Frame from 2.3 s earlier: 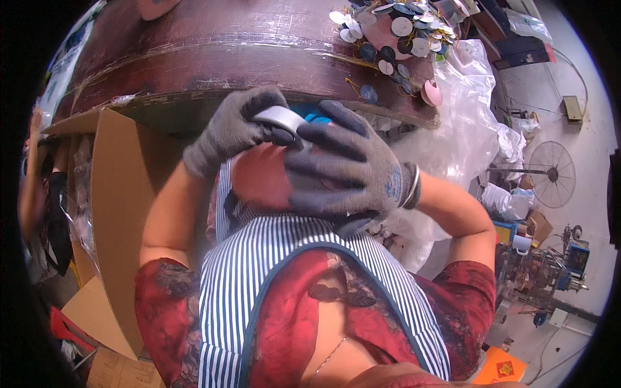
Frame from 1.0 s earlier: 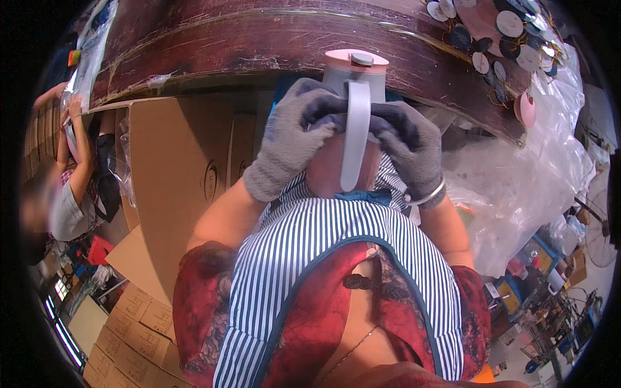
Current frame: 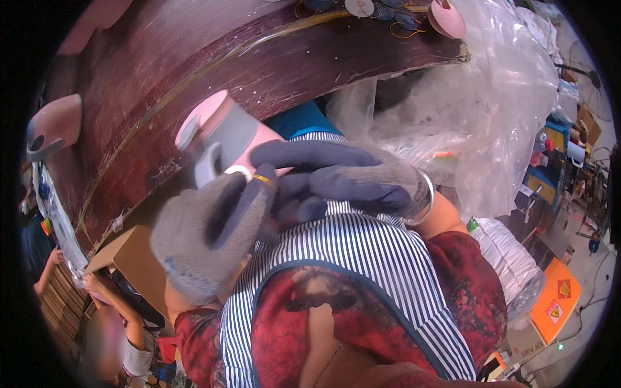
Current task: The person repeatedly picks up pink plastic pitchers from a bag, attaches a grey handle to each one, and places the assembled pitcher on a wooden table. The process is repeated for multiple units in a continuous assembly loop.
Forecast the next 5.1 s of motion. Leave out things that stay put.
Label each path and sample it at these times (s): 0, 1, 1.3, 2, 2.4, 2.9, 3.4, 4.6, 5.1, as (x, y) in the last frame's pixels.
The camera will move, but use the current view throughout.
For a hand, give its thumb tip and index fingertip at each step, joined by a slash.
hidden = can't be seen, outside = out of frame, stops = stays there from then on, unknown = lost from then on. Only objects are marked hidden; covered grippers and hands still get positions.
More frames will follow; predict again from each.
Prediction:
pink pitcher with grey handle: (238, 145) (273, 203) (260, 233) (256, 199) (266, 234) (260, 302) (80, 212) (58, 211) (58, 211)
pink pitcher with grey handle: hidden hidden hidden hidden hidden hidden hidden (170, 141) (202, 167)
pink pitcher lid: (201, 118) (210, 113) (176, 179) hidden hidden hidden (51, 204) hidden hidden
grey round pitcher base: hidden hidden hidden (362, 156) (345, 168) (341, 194) hidden hidden hidden
left hand: (255, 208)/(255, 179) (237, 168)/(243, 148) (204, 202)/(190, 186) (187, 206)/(171, 193) (199, 229)/(193, 221) (226, 284)/(214, 281) (113, 219)/(109, 213) (140, 152)/(108, 146) (113, 247)/(110, 194)
right hand: (333, 169)/(282, 161) (409, 110)/(403, 107) (402, 58)/(392, 57) (355, 175)/(366, 152) (353, 201)/(345, 146) (354, 184)/(299, 163) (301, 99)/(255, 125) (421, 182)/(426, 179) (414, 172)/(419, 166)

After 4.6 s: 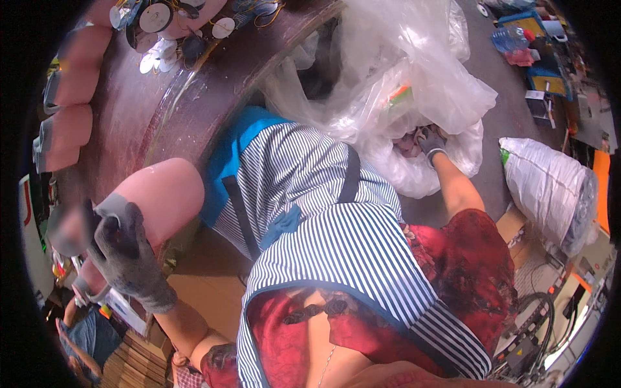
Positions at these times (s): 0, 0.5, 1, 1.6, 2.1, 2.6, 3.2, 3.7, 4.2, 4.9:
pink pitcher with grey handle: (146, 204) (177, 212) (231, 256) (234, 279) (236, 240) (230, 303) (204, 237) (196, 227) (207, 223) (167, 242)
pink pitcher lid: hidden hidden (298, 198) (246, 237) (250, 157) (206, 172) (165, 188) (165, 179) (175, 170) (147, 184)
round tag with gold string: hidden hidden hidden hidden hidden hidden hidden (196, 53) (189, 103) (191, 195)
left hand: (126, 217)/(105, 220) (132, 285)/(124, 253) (137, 262)/(176, 234) (187, 207)/(177, 196) (260, 202)/(231, 186) (227, 246)/(218, 223) (183, 224)/(195, 205) (198, 229)/(193, 198) (223, 208)/(203, 191) (185, 241)/(158, 211)
right hand: (417, 134)/(422, 129) (408, 128)/(409, 120) (324, 206)/(276, 159) (272, 241)/(205, 247) (230, 159)/(198, 135) (323, 265)/(267, 279) (231, 79)/(204, 56) (206, 66)/(200, 60) (221, 169)/(216, 159) (194, 174)/(191, 168)

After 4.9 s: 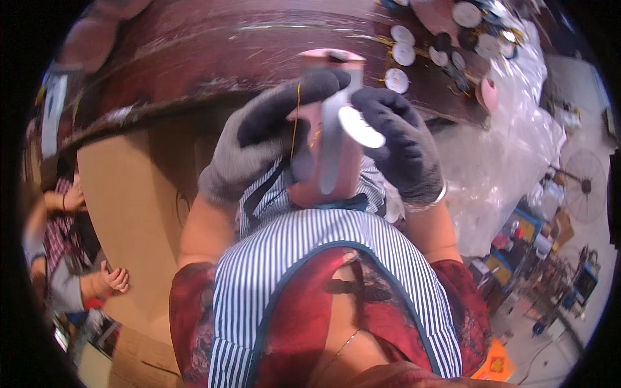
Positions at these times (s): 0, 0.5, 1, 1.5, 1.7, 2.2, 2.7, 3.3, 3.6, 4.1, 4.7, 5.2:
pink pitcher with grey handle: (325, 136) (322, 128) (293, 137) (331, 138) (324, 152) (263, 159) (302, 194) (213, 143) (123, 127) (94, 59) (76, 59) (76, 59)
pink pitcher with grey handle: hidden hidden hidden hidden hidden hidden hidden outside outside outside outside (244, 8)
pink pitcher lid: (332, 57) (323, 47) (271, 64) (389, 60) hidden hidden hidden (115, 259) hidden hidden hidden hidden
grey round pitcher base: hidden hidden hidden hidden (382, 157) (378, 147) (391, 225) hidden hidden hidden hidden hidden
round tag with gold string: (361, 127) (354, 126) (348, 125) (342, 124) (337, 103) hidden hidden (252, 165) (115, 75) hidden hidden hidden
left hand: (301, 145)/(324, 92) (290, 107)/(295, 92) (213, 86)/(219, 56) (315, 112)/(344, 93) (321, 110)/(327, 88) (196, 161)/(189, 153) (216, 151)/(211, 136) (224, 190)/(232, 173) (102, 93)/(109, 80) unknown
right hand: (371, 115)/(359, 102) (432, 123)/(419, 116) (430, 115)/(434, 112) (429, 140)/(432, 132) (374, 194)/(381, 176) (368, 164)/(379, 137) (374, 270)/(390, 216) (378, 123)/(326, 126) (377, 123)/(345, 126) (359, 113)/(333, 123) (408, 167)/(393, 161) (397, 210)/(389, 213)

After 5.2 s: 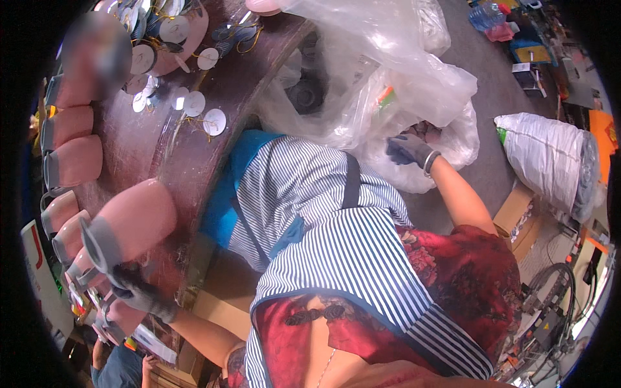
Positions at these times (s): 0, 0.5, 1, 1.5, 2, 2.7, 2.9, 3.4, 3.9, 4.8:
pink pitcher with grey handle: (131, 223) (163, 241) (195, 240) (286, 267) (269, 254) (265, 211) (267, 220) (267, 215) (240, 222) (248, 197)
pink pitcher lid: hidden hidden (400, 135) (311, 280) (264, 240) (255, 180) (256, 192) (210, 202) (175, 209) (178, 188)
round tag with gold string: (214, 122) (214, 122) (214, 122) (214, 122) (214, 122) (214, 122) (214, 122) (214, 122) (223, 122) (219, 199)
left hand: (117, 275)/(110, 265) (172, 289)/(161, 280) (190, 276)/(181, 278) (284, 288)/(255, 277) (267, 277)/(241, 264) (284, 226)/(255, 215) (264, 246)/(239, 225) (252, 234)/(218, 224) (194, 260)/(198, 230) (227, 221)/(214, 210)
right hand: (386, 137)/(385, 146) (418, 111)/(422, 100) (408, 133)/(400, 112) (282, 255)/(244, 308) (293, 250)/(244, 254) (252, 192)/(218, 181) (257, 208)/(207, 165) (215, 218)/(187, 207) (237, 120)/(220, 117) (214, 189)/(211, 183)

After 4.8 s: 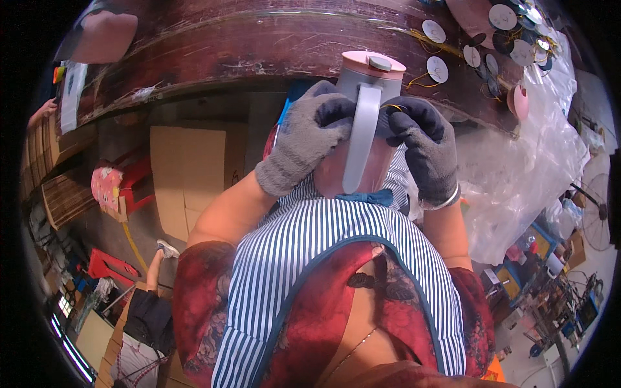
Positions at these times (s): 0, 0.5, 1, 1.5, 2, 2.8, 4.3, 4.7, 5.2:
pink pitcher with grey handle: (357, 131) (364, 129) (362, 131) (366, 118) (378, 94) (380, 123) (321, 179) (350, 140) (160, 2)
pink pitcher lid: (374, 62) (381, 63) (377, 62) (382, 49) (392, 48) (370, 53) hidden hidden hidden
grey round pitcher base: hidden hidden hidden hidden hidden hidden (400, 214) (456, 154) hidden
round tag with gold string: (386, 121) (389, 134) (392, 148) (408, 105) (389, 111) hidden hidden hidden hidden
left hand: (355, 131)/(355, 109) (354, 147)/(360, 102) (338, 127)/(341, 115) (299, 97)/(329, 92) (347, 160)/(405, 135) (320, 16)/(341, 8) (251, 102)/(246, 95) (268, 124)/(235, 91) (156, 25)/(174, 7)
right hand: (401, 117)/(393, 104) (396, 126)/(402, 98) (405, 141)/(411, 108) (421, 118)/(413, 83) (438, 115)/(405, 93) (452, 126)/(447, 121) (368, 246)/(415, 181) (443, 154)/(437, 95) (381, 88)/(345, 90)

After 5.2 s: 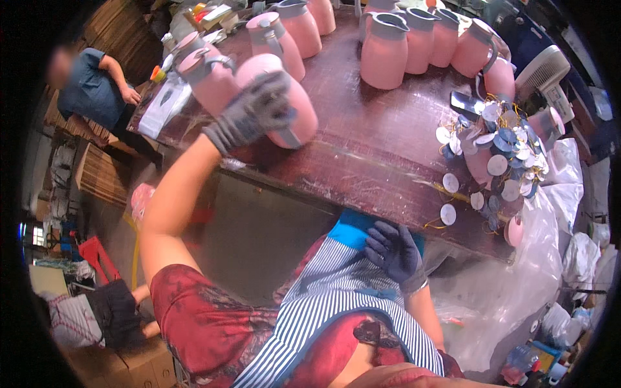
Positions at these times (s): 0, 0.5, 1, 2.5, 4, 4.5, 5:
pink pitcher with grey handle: (384, 52) (384, 52) (376, 84) (369, 283) (366, 292) (377, 269) (369, 257)
pink pitcher lid: hidden hidden hidden (414, 293) (404, 308) (422, 244) (376, 204)
round tag with gold string: (447, 214) (447, 214) (447, 214) (447, 214) (447, 214) (447, 214) (431, 233)
left hand: (272, 121)/(289, 116) (353, 41)/(361, 37) (332, 60)/(335, 68) (357, 280)/(355, 254) (354, 290)/(361, 271) (396, 288)/(398, 263) (360, 254)/(376, 233)
right hand: (406, 226)/(381, 223) (417, 245)/(395, 239) (414, 350)/(413, 355) (410, 315)/(406, 263) (404, 356)/(410, 294) (420, 231)/(416, 203) (439, 238)/(439, 228)

